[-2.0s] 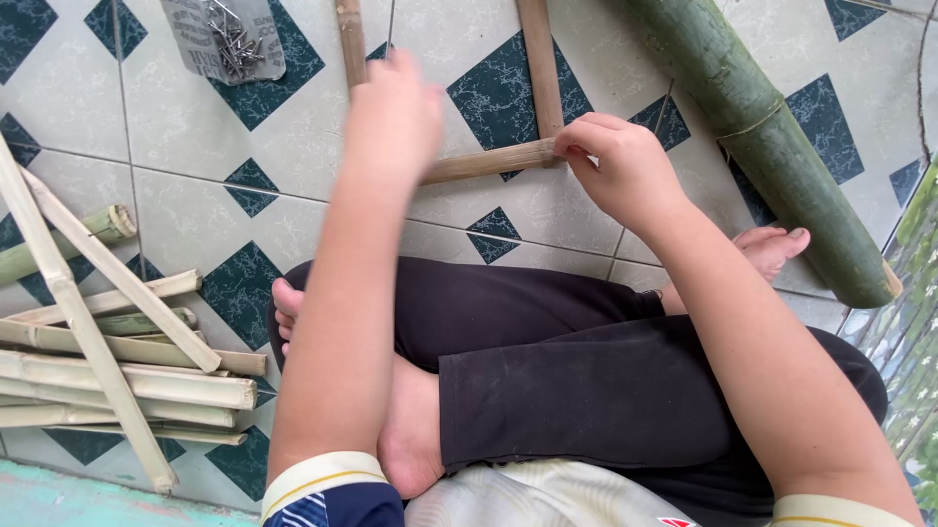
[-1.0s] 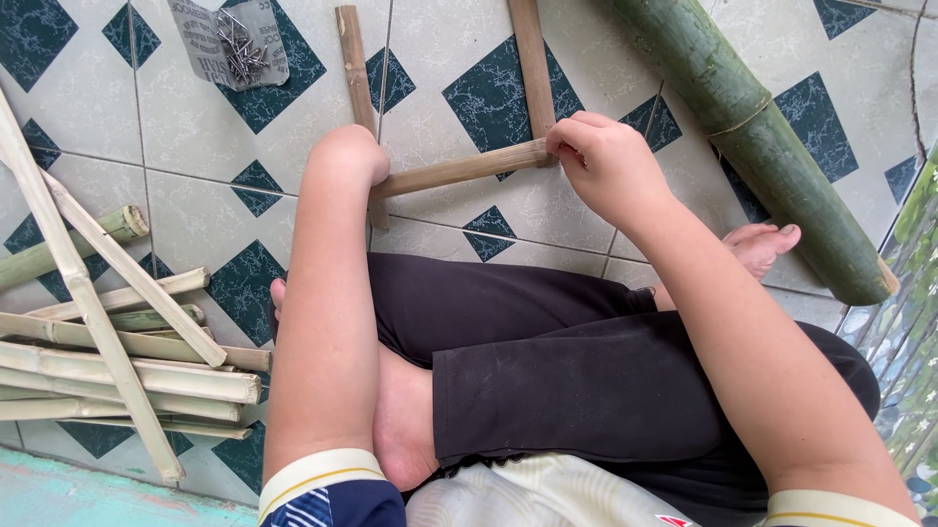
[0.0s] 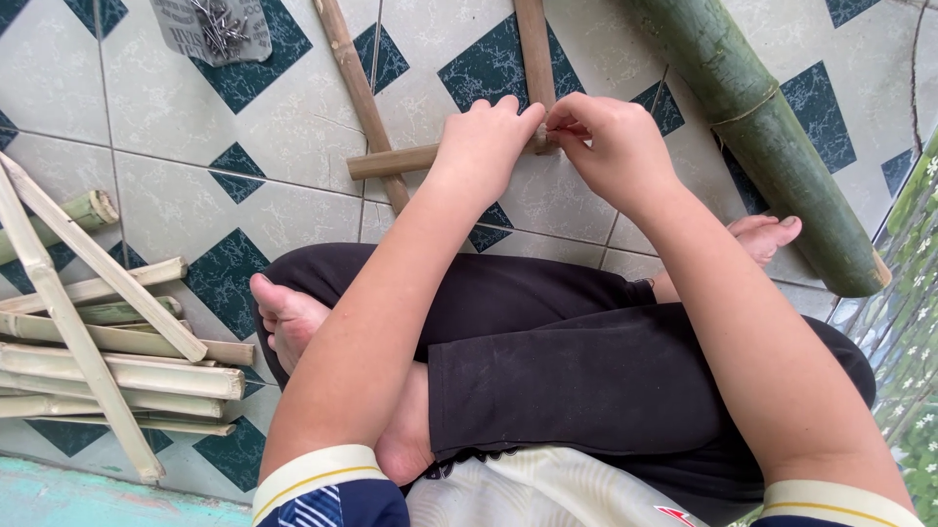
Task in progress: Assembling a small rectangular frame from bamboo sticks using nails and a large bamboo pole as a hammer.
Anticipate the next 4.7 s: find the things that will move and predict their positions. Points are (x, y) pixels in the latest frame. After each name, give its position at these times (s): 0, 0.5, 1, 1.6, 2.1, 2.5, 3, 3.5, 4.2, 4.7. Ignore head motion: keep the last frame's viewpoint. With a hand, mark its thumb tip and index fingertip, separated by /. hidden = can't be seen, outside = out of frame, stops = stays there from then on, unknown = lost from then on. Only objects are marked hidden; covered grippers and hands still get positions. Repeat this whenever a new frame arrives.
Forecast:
thick green bamboo pole: (743, 104) (743, 104) (743, 104) (743, 104) (743, 104) (743, 104) (743, 104) (743, 104) (729, 76) (697, 140)
short brown bamboo stick: (437, 155) (437, 163) (430, 164) (442, 164) (446, 166) (445, 166) (451, 169) (453, 166) (450, 163) (446, 165)
left hand: (488, 161)/(523, 130) (494, 167)/(529, 128) (524, 160)/(521, 128) (552, 148)/(546, 144) (553, 143)/(552, 145) (551, 149)/(552, 146) (547, 148)/(547, 148) (547, 149)/(540, 149) (551, 141)/(548, 148) (545, 140)/(544, 151)
right hand: (569, 135)/(551, 132) (565, 139)/(549, 135) (563, 134)/(558, 135) (560, 141)/(564, 130) (565, 136)/(576, 137) (565, 148)/(565, 135) (569, 172)/(565, 122) (697, 161)/(704, 93) (714, 127)/(751, 69) (701, 174)/(700, 112)

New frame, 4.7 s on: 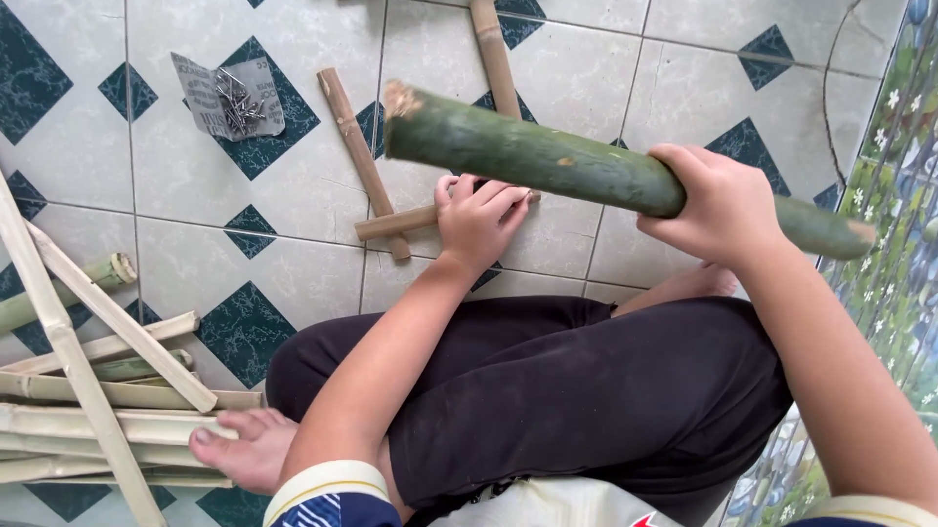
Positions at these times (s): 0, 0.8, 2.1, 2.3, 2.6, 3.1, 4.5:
thick green bamboo pole: (645, 186) (634, 203) (645, 202) (643, 202) (661, 191) (674, 205) (671, 184)
short brown bamboo stick: (437, 215) (439, 213) (441, 220) (441, 221) (447, 212) (448, 202) (444, 196)
left hand: (521, 190)/(521, 199) (520, 207)/(512, 210) (523, 203)/(514, 203) (523, 201)/(514, 199) (528, 204)/(512, 186) (510, 200)/(486, 165) (485, 190)/(457, 159)
right hand: (652, 213)/(645, 164) (618, 232)/(621, 179) (624, 232)/(632, 179) (624, 233)/(631, 179) (635, 224)/(652, 167) (663, 229)/(671, 178) (654, 217)/(675, 154)

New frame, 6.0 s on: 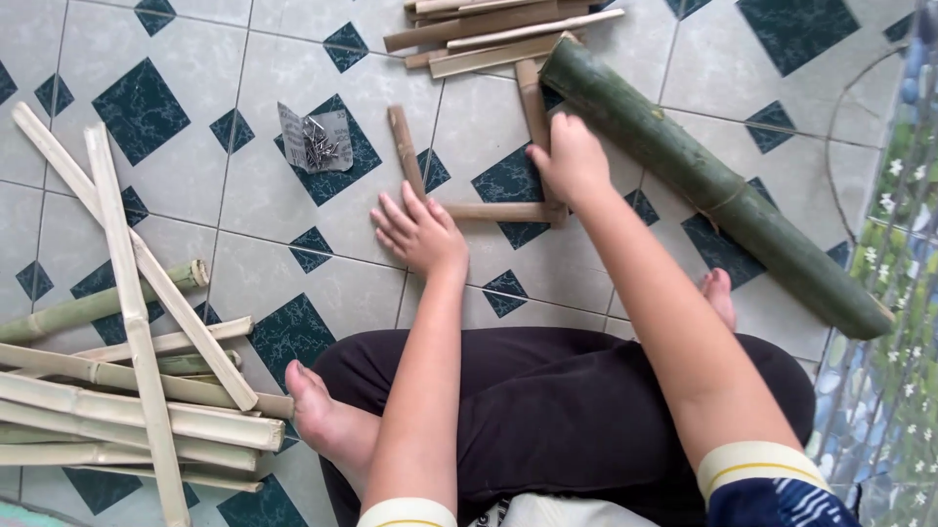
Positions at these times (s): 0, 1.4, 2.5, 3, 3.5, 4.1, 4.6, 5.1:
thin brown bamboo stick: (415, 179) (415, 91) (403, 107) (408, 111) (409, 121) stops
short brown bamboo stick: (490, 212) (478, 172) (481, 182) (477, 190) (476, 196) (479, 195) (480, 195) (489, 193)
wider brown bamboo stick: (539, 139) (544, 113) stops
left hand: (431, 203)/(404, 187) (424, 132)/(406, 115) (412, 148)/(392, 128) (417, 158)/(395, 136) (417, 167)/(396, 146) (414, 170)/(396, 151) (412, 170)/(398, 147) (481, 153)/(459, 116)
right hand: (531, 154)/(554, 135) (497, 208)/(485, 168) (514, 205)/(485, 174) (506, 207)/(484, 185) (505, 211)/(488, 192) (503, 210)/(492, 195) (507, 211)/(491, 192) (570, 128)/(559, 78)

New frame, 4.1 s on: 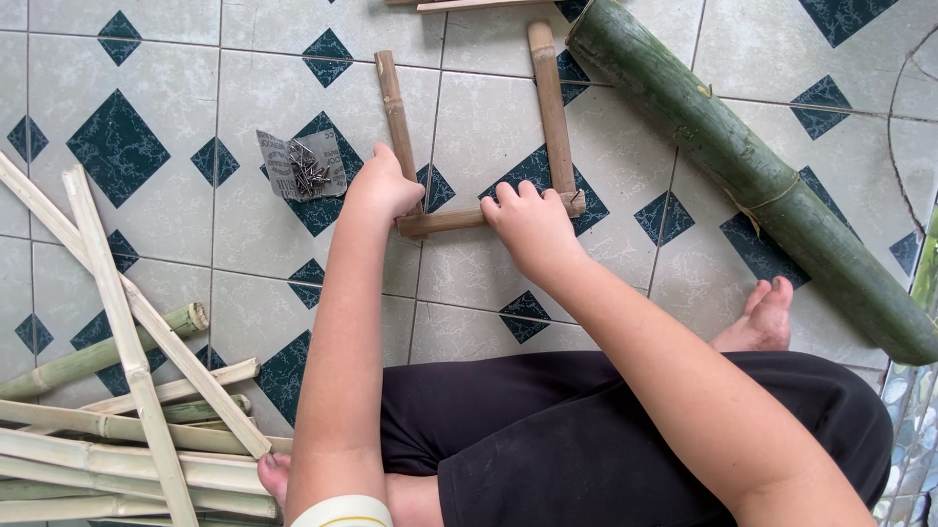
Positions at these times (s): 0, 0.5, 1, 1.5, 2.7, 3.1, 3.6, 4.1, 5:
thick green bamboo pole: (762, 181) (762, 181) (762, 181) (762, 181) (762, 181) (762, 181) (762, 181) (762, 181) (797, 198)
left hand: (410, 193)/(389, 172) (408, 194)/(391, 167) (484, 170)/(456, 130) (551, 228)/(548, 188) (551, 223)/(551, 188) (544, 220)/(558, 188) (544, 220)/(558, 190) (545, 219)/(558, 187) (543, 220)/(536, 185)
right hand: (513, 230)/(500, 215) (518, 231)/(499, 212) (589, 149)/(572, 89) (632, 227)/(618, 186) (580, 223)/(577, 188) (575, 199)/(569, 193) (579, 210)/(574, 205) (577, 209)/(571, 201) (774, 229)/(818, 210)

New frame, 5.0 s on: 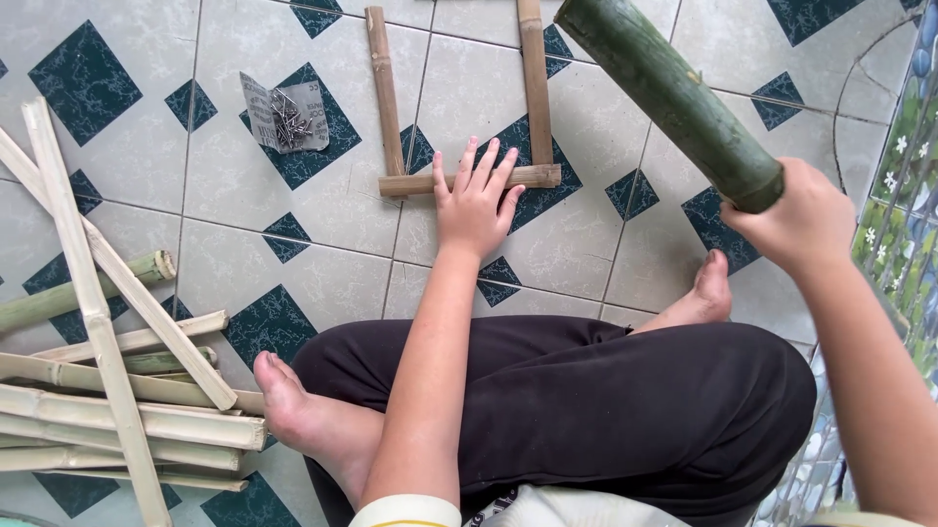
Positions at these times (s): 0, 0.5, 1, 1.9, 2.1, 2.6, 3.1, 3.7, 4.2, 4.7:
thick green bamboo pole: (750, 180) (686, 219) (680, 223) (673, 231) (694, 220) (693, 211) (690, 226) (688, 212) (698, 187) (694, 189)
short brown bamboo stick: (471, 180) (466, 181) (464, 175) (464, 175) (465, 175) (467, 175) (470, 177) (451, 178) (455, 161) (455, 158)
left hand: (521, 185)/(516, 151) (509, 196)/(477, 163) (502, 189)/(473, 141) (500, 187)/(469, 139) (498, 189)/(471, 134) (499, 189)/(471, 136) (509, 180)/(495, 170) (518, 168)/(471, 163) (523, 144)/(527, 106) (514, 126)/(538, 118)
right hand: (728, 207)/(767, 191) (677, 255)/(697, 197) (667, 256)/(687, 203) (662, 269)/(681, 226) (676, 260)/(692, 214) (677, 253)/(687, 223) (671, 262)/(690, 218) (663, 244)/(694, 198) (678, 222)/(725, 202) (676, 226)/(716, 202)

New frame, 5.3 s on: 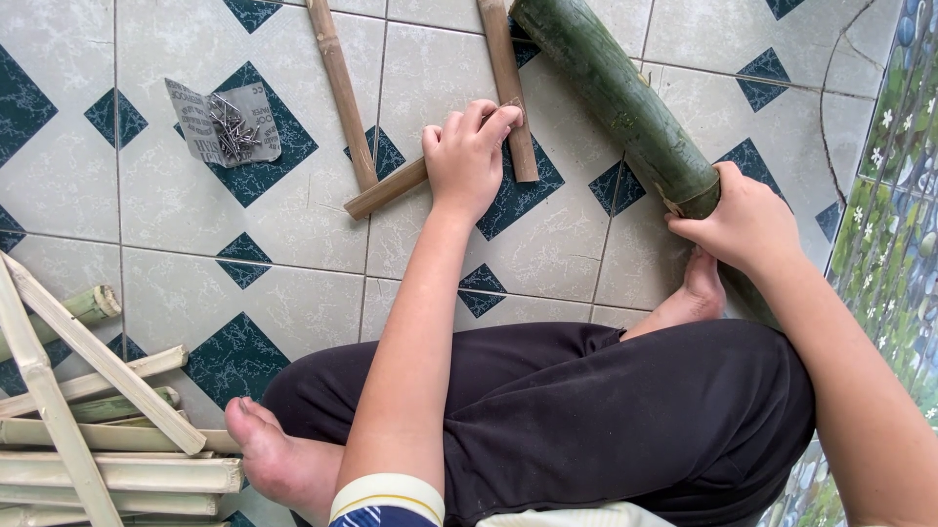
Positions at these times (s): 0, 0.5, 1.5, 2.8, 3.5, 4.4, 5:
thick green bamboo pole: (690, 186) (693, 185) (706, 191) (713, 240) (706, 242) (709, 247) (713, 250)
short brown bamboo stick: (431, 165) (432, 164) (447, 167) (432, 187) (434, 194) (438, 195) (442, 201)
small metal nail: (517, 116) (530, 130) (554, 157) hidden hidden hidden hidden
left hand: (479, 142)/(515, 126) (500, 133)/(513, 100) (529, 158)/(531, 158) (516, 167)/(521, 179) (514, 179)/(523, 181) (520, 174)/(525, 177) (525, 172)/(523, 181)
right hand: (672, 225)/(712, 193) (673, 224)/(710, 187) (690, 232)/(727, 183) (699, 272)/(719, 219) (695, 267)/(710, 218) (693, 274)/(712, 225) (692, 279)/(710, 227)

